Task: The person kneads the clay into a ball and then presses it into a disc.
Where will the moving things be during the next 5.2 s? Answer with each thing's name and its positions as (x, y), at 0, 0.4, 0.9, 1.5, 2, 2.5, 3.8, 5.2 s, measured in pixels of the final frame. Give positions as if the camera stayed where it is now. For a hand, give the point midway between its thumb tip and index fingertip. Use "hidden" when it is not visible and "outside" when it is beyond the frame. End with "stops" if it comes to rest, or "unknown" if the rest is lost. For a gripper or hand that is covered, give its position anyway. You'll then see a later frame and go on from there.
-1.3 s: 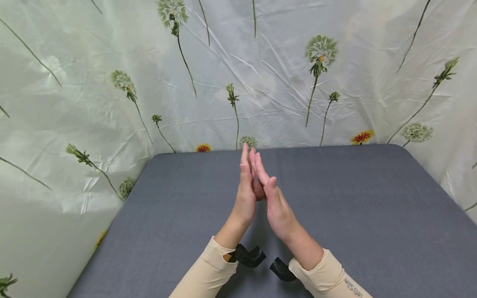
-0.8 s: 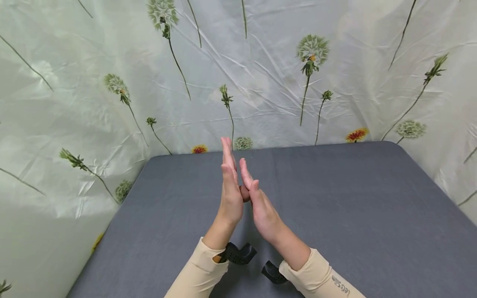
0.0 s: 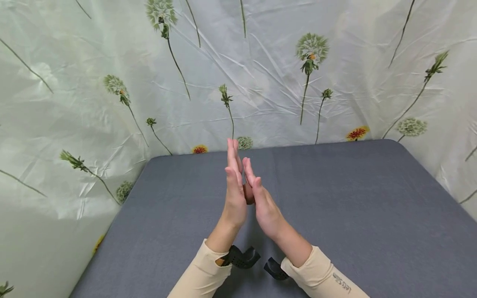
brown lump of clay: (249, 195) (245, 194) (249, 194) (262, 194) (245, 196) (258, 194) (255, 194) (254, 194)
left hand: (224, 151) (223, 149) (225, 150) (242, 157) (217, 149) (238, 155) (232, 153) (236, 155)
right hand: (249, 169) (245, 170) (254, 166) (267, 157) (246, 170) (257, 161) stops

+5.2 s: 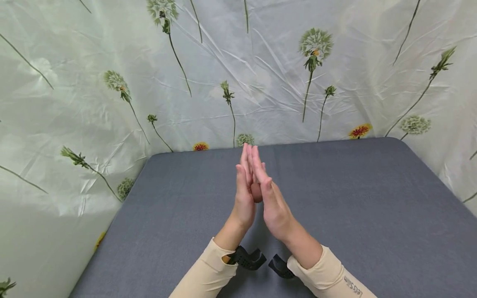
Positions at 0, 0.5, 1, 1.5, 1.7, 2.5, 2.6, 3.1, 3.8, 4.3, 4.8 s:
brown lump of clay: (256, 193) (253, 194) (253, 195) (243, 195) (234, 192) (234, 191) (236, 190) (264, 185) (312, 207) (312, 208) (304, 204)
left hand: (239, 153) (226, 149) (231, 151) (216, 144) (207, 141) (189, 136) (188, 135) (215, 143) (227, 179) (220, 187) (209, 170)
right hand: (259, 161) (253, 163) (251, 164) (243, 168) (229, 178) (223, 190) (226, 189) (259, 182) (306, 204) (306, 205) (292, 187)

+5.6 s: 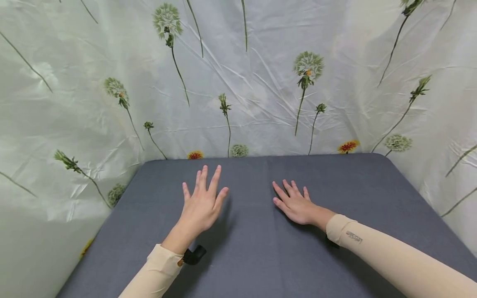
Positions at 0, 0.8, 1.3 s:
right hand: (271, 192) (263, 196) (261, 196)

